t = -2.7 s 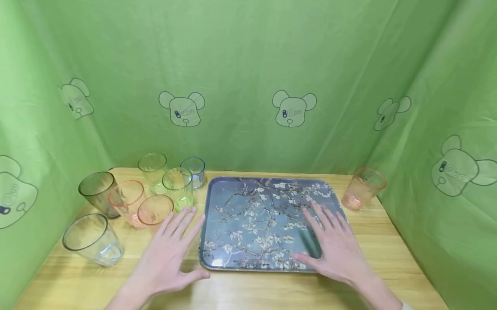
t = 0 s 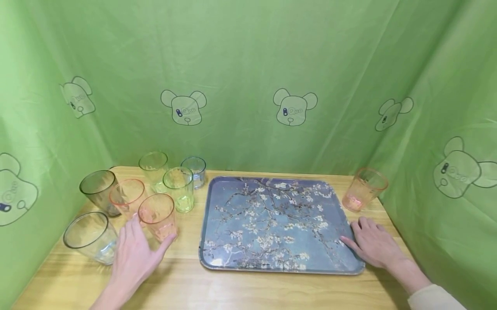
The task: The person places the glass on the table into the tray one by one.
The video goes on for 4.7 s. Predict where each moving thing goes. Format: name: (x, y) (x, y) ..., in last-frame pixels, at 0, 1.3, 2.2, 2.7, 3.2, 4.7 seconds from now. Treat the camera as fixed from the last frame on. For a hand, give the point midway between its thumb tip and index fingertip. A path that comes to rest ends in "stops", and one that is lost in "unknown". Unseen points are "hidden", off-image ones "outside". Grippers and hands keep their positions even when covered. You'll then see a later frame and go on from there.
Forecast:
pink translucent glass: (159, 218) (160, 218) (166, 219) (173, 218) (193, 215) (247, 206)
left hand: (169, 223) (170, 222) (178, 221) (184, 221) (202, 216) (254, 206)

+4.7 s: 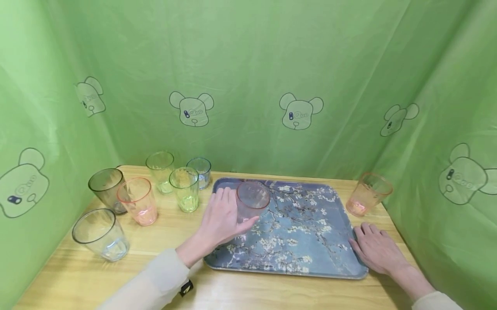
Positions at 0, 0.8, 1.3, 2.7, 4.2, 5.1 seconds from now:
pink translucent glass: (252, 206) (284, 207) (310, 211) (318, 190) (322, 188) (322, 186)
left hand: (258, 207) (290, 208) (313, 211) (325, 189) (329, 187) (330, 188)

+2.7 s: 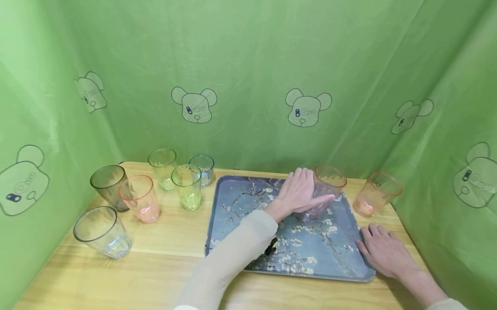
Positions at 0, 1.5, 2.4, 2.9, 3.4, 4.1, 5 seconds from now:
left hand: (332, 189) (336, 187) (336, 187) (329, 182) (314, 190) (289, 196) (253, 191)

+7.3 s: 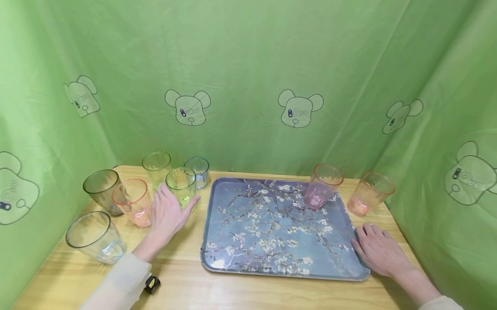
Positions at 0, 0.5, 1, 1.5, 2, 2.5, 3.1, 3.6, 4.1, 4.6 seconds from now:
green translucent glass: (182, 189) (182, 189) (184, 188) (187, 188) (193, 188) (199, 185) (214, 184) (227, 187) (239, 187) (253, 190)
left hand: (195, 189) (194, 187) (195, 187) (199, 188) (204, 188) (210, 186) (222, 184) (234, 186) (246, 185) (260, 187)

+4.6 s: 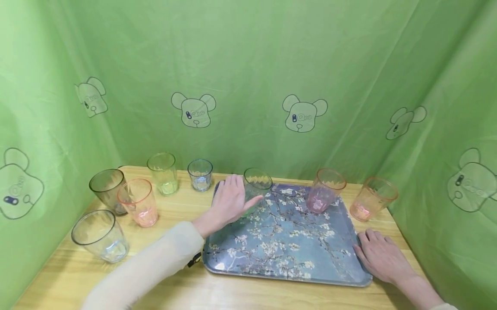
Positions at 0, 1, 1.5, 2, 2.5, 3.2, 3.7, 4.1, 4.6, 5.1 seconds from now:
green translucent glass: (256, 192) (279, 192) (286, 190) (295, 187) stops
left hand: (263, 190) (287, 190) (294, 188) (303, 186) (306, 183) (304, 185) (302, 187) (302, 186) (302, 187) (302, 181)

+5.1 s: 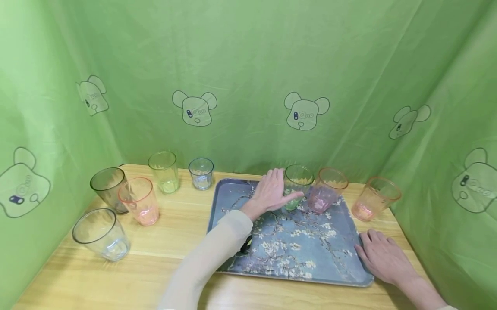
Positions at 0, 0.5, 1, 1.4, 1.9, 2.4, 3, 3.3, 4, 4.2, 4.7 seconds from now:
left hand: (303, 180) (296, 178) (284, 179) (272, 178) (256, 182) (239, 192) (208, 197) (182, 198) (130, 210) (117, 218) (105, 230)

